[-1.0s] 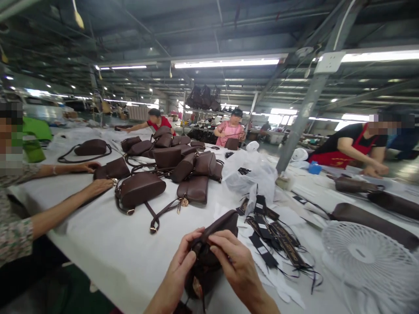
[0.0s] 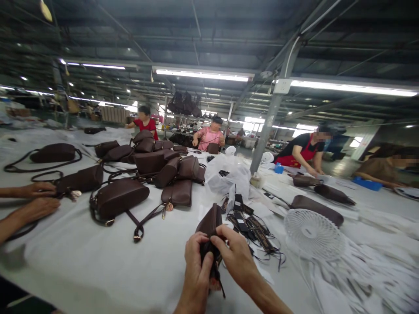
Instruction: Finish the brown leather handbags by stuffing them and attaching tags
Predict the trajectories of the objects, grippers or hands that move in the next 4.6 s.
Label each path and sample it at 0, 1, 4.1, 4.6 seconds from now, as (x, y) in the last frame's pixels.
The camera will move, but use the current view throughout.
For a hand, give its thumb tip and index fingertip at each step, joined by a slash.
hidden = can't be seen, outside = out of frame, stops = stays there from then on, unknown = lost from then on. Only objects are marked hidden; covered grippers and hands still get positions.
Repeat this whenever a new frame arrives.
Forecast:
brown leather handbag: (209, 237) (212, 237) (331, 210) (331, 210)
right hand: (214, 236)/(218, 245) (209, 225)/(213, 231) unknown

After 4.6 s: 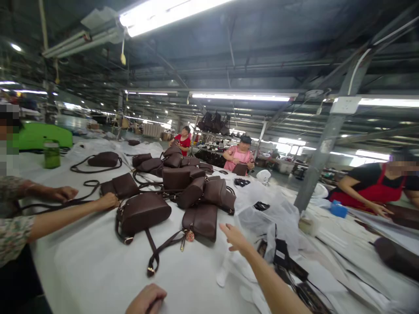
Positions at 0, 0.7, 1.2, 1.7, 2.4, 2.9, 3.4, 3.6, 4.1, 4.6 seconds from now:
brown leather handbag: (200, 222) (194, 239) (190, 260) (210, 293) (209, 294) (205, 298) (205, 298) (204, 300) outside (197, 313)
black hang tag with string: hidden hidden hidden hidden (311, 278) outside outside outside outside outside
right hand: (221, 223)/(226, 227) (215, 254)/(211, 253) (206, 305)/(202, 306) (293, 298)/(286, 293) (330, 281)/(329, 293) outside outside outside (184, 286)/(189, 295) (183, 279)/(187, 293)

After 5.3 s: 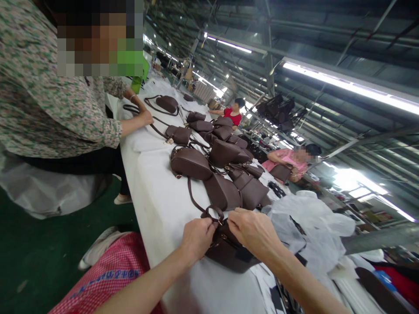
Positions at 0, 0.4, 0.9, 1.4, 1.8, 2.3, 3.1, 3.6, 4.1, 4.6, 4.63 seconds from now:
brown leather handbag: (229, 247) (230, 247) (231, 247) (235, 246) (235, 246) (241, 243) (231, 244) (236, 247) (235, 249) (226, 260) (227, 261)
black hang tag with string: (244, 255) (245, 255) (237, 255) (233, 251) (232, 250) (204, 249) (208, 205) (195, 217) (182, 229) (174, 268) (174, 268)
left hand: (213, 222)/(212, 234) (219, 225)/(223, 230) (207, 216)/(209, 223) (219, 216)/(214, 213) (218, 220)/(213, 222) (212, 214)/(216, 212) (202, 207)/(203, 207) (206, 209)/(207, 215) (174, 227)/(173, 232) (209, 210)/(211, 225) (212, 212)/(212, 226)
right hand: (232, 219)/(234, 228) (230, 219)/(230, 225) (226, 218)/(221, 221) (221, 212)/(217, 221) (224, 209)/(220, 215) (224, 245)/(210, 239) (221, 210)/(215, 210) (215, 215)/(210, 215) (234, 230)/(232, 210) (240, 267)/(241, 258) (240, 269)/(241, 260)

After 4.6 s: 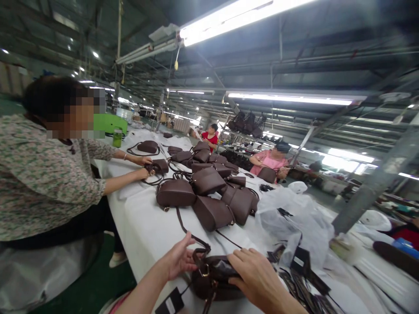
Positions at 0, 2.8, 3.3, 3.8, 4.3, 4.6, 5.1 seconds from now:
brown leather handbag: (221, 278) (231, 265) (228, 257) (212, 244) (202, 248) (206, 245) (213, 244)
black hang tag with string: (170, 304) (185, 262) hidden hidden hidden hidden hidden
left hand: (196, 232)/(202, 247) (217, 216)/(220, 204) (234, 216)/(233, 210) (191, 178)/(193, 180) (209, 177)/(205, 182) (220, 199)/(213, 192) (209, 179)/(204, 189)
right hand: (232, 281)/(230, 270) (314, 278)/(297, 273) (242, 193)/(236, 194) (236, 228)/(228, 227) (243, 198)/(244, 206) (229, 190)/(230, 193) (218, 203)/(214, 205)

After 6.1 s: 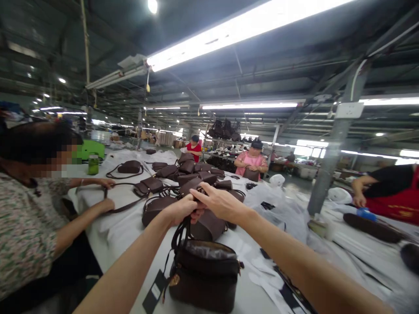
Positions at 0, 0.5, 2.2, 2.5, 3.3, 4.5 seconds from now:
brown leather handbag: (205, 276) (207, 269) (203, 270) (202, 273) (196, 253) (211, 277)
black hang tag with string: (155, 292) (159, 293) (154, 302) (158, 296) hidden (164, 291)
white paper wrapping strip: hidden hidden hidden (251, 257) (201, 205) (212, 225)
left hand: (208, 209)/(201, 206) (199, 211)/(192, 214) (195, 214)/(191, 219) (196, 217)/(195, 221) (203, 224)/(193, 201) (208, 226)/(212, 220)
right hand: (209, 202)/(192, 195) (236, 218)/(235, 216) unknown

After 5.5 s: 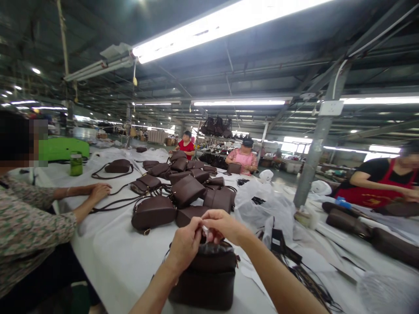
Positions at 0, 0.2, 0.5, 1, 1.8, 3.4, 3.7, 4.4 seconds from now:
brown leather handbag: (204, 277) (205, 272) (207, 272) (202, 271) (211, 260) (206, 258) (211, 267) (216, 270)
white paper wrapping strip: (205, 232) (205, 226) (206, 208) (202, 204) (205, 219) hidden hidden hidden
left hand: (199, 228)/(203, 228) (199, 226)/(202, 227) (206, 232)/(208, 224) (197, 225)/(203, 217) (205, 268)/(207, 274) (206, 266)/(202, 271) (206, 280)/(206, 269) (206, 276)/(206, 270)
right hand: (201, 221)/(201, 225) (205, 211)/(205, 214) (204, 193)/(202, 197) (208, 232)/(208, 223) (209, 232)/(211, 236) unknown

